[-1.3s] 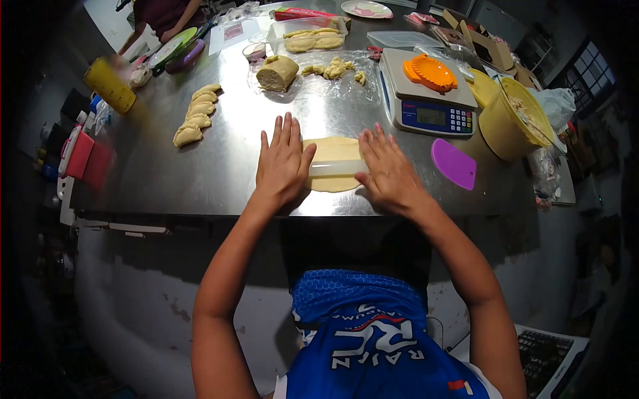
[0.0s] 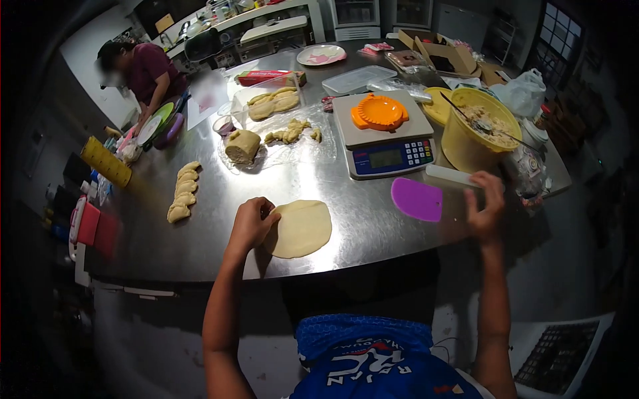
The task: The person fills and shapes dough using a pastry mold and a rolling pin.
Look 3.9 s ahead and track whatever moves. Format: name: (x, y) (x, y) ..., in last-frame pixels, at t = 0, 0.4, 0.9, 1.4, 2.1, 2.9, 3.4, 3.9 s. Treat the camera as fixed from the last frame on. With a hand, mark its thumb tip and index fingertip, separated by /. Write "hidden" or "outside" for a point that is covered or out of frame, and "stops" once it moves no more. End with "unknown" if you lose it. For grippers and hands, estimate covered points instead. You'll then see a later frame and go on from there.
flat round dough sheet: (298, 228) (296, 230) (320, 174) (373, 78) (381, 93) (386, 111) (383, 111) (381, 110)
left hand: (277, 215)/(271, 213) (274, 213)/(270, 216) (303, 151)/(301, 157) (354, 65)/(354, 72) (360, 93)/(357, 93) (369, 130)/(370, 121) (373, 132)/(366, 123) (374, 126)/(369, 125)
right hand: (468, 191)/(473, 178) (301, 214)/(296, 196) (341, 163)/(345, 159) (388, 68)/(392, 71) (394, 90)/(396, 89) (408, 127)/(407, 124) stops

